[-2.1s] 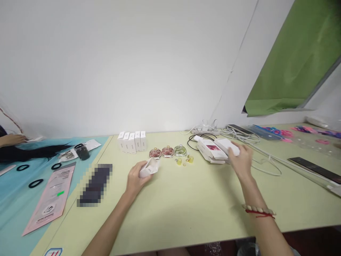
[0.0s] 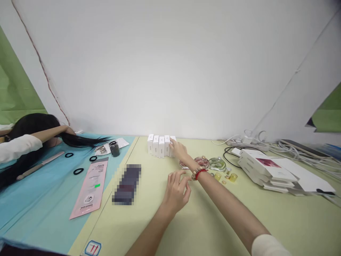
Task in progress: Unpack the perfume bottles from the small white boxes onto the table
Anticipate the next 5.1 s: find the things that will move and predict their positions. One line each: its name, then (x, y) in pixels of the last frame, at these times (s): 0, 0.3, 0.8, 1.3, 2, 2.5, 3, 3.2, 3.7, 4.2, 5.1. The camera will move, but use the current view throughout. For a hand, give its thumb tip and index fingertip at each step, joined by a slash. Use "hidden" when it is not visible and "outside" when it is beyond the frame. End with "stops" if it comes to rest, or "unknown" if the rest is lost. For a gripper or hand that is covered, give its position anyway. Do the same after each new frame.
white perfume box with green picture: (173, 146) (173, 152) (182, 175) (180, 180) (174, 176) (177, 177) (170, 176) (170, 177) (171, 176) (168, 173) (168, 173)
left hand: (186, 185)/(191, 181) (177, 178)/(171, 164) (179, 181)/(177, 171) (175, 176)/(169, 162) (182, 183)/(166, 164) (180, 184)/(175, 166) (177, 191)/(183, 173) (178, 189)/(183, 173) (178, 186)/(180, 169) (174, 182)/(175, 170) (175, 182)/(176, 167)
right hand: (171, 145)/(171, 140) (169, 154)/(169, 151) (183, 175)/(179, 170) (186, 174)/(179, 168) (181, 178)/(182, 180) (180, 186)/(176, 178) (179, 191)/(174, 178) (180, 189)/(175, 175) (182, 183)/(179, 167) (183, 180)/(175, 176) (183, 178)/(179, 176)

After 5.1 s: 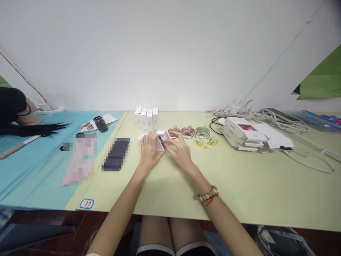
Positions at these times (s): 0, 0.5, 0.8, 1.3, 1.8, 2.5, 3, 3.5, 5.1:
small spray pump: hidden hidden hidden (185, 136) (172, 142) (190, 137) (227, 137) (222, 144) hidden
small metal collar: hidden hidden hidden hidden (170, 144) (180, 152) (180, 152) (180, 152) (210, 141)
left hand: (161, 149)/(161, 135) (161, 152)/(167, 139) (160, 153)/(167, 138) (156, 152)/(163, 138) (156, 153)/(161, 139) (155, 153)/(162, 139) (155, 154)/(161, 139) (155, 153)/(162, 139) (163, 152)/(153, 138)
right hand: (167, 145)/(164, 144) (166, 150)/(163, 143) (169, 145)/(166, 139) (185, 135)/(181, 132) (171, 143)/(171, 141) (187, 136)/(189, 133) (225, 138)/(229, 134) (221, 144)/(222, 140) (209, 138)/(209, 140)

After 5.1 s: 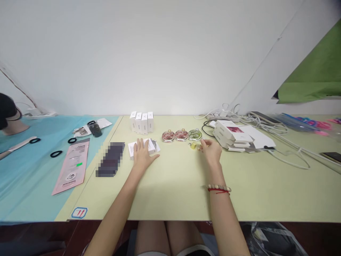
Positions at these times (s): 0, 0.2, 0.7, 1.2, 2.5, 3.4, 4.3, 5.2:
round green perfume bottle: (155, 146) (155, 146) (157, 148) (160, 147) (178, 140) (172, 146) (172, 141) (172, 141)
white cardboard box liner: hidden hidden hidden hidden hidden hidden (156, 145) (162, 143)
left hand: (158, 155)/(148, 141) (156, 153)/(149, 142) (158, 156)/(153, 142) (160, 154)/(154, 140) (155, 149)/(148, 135) (155, 152)/(155, 144) (164, 153)/(150, 139) (153, 150)/(144, 136)
right hand: (201, 140)/(201, 142) (200, 145)/(200, 144) (202, 149)/(201, 143) (183, 136)/(182, 135) (186, 135)/(185, 134) (172, 146)/(174, 139) (165, 147)/(164, 145) (174, 140)/(174, 140)

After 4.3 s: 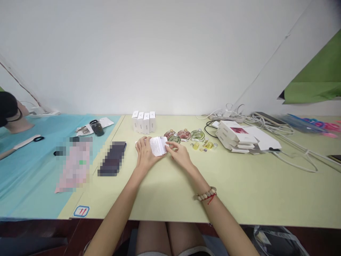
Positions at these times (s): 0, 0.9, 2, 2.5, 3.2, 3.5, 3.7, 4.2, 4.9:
white perfume box with green picture: (147, 147) (141, 144) (158, 146) (156, 148) (240, 127) stops
white cardboard box liner: (158, 146) (159, 142) hidden (268, 133) stops
left hand: (166, 154)/(152, 139) (155, 150)/(146, 136) (163, 153)/(151, 138) (160, 154)/(154, 145) (156, 149)/(152, 140) (155, 149)/(147, 139) (155, 149)/(149, 139) (154, 149)/(155, 143) (156, 150)/(160, 149)
right hand: (167, 147)/(166, 145) (176, 141)/(176, 140) unknown

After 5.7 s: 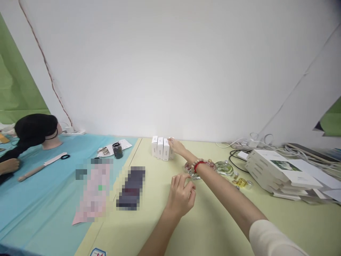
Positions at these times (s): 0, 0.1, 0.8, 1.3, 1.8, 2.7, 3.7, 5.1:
white perfume box with green picture: (172, 149) (172, 149) (174, 154) (175, 160) (179, 176) (177, 181) (181, 182) (175, 176)
small white perfume box: (166, 150) (166, 150) (167, 154) (169, 158) (173, 157) stops
left hand: (190, 189)/(194, 190) (189, 187)/(193, 189) (181, 184)/(185, 180) (176, 185)/(173, 168) (188, 187)/(175, 167) (178, 186)/(185, 172) (181, 187)/(186, 172) (180, 182)/(169, 165)
right hand: (169, 141)/(168, 140) (169, 142)/(168, 141) (172, 148)/(172, 149) (175, 156)/(175, 158) (181, 184)/(177, 172) (187, 185)/(191, 177) (187, 185)/(188, 183) (186, 188)/(181, 179)

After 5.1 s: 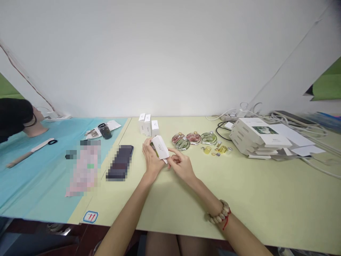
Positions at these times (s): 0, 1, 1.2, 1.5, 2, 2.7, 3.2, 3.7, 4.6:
white perfume box with green picture: (159, 149) (167, 145) (167, 143) (170, 147) (175, 155) (169, 153) (162, 149) (150, 146) (149, 148)
left hand: (164, 153)/(153, 139) (168, 150)/(162, 144) (166, 149)/(162, 142) (165, 153)/(166, 147) (176, 163)/(175, 153) (171, 161)/(176, 147) (161, 156)/(166, 144) (153, 152)/(150, 137) (178, 166)/(177, 151)
right hand: (168, 157)/(164, 150) (173, 152)/(170, 147) (175, 150)/(172, 146) (172, 152)/(173, 150) (176, 161)/(176, 159) (176, 161)/(171, 156) (177, 148)/(180, 150) (179, 149)/(179, 147) (173, 151)/(176, 150)

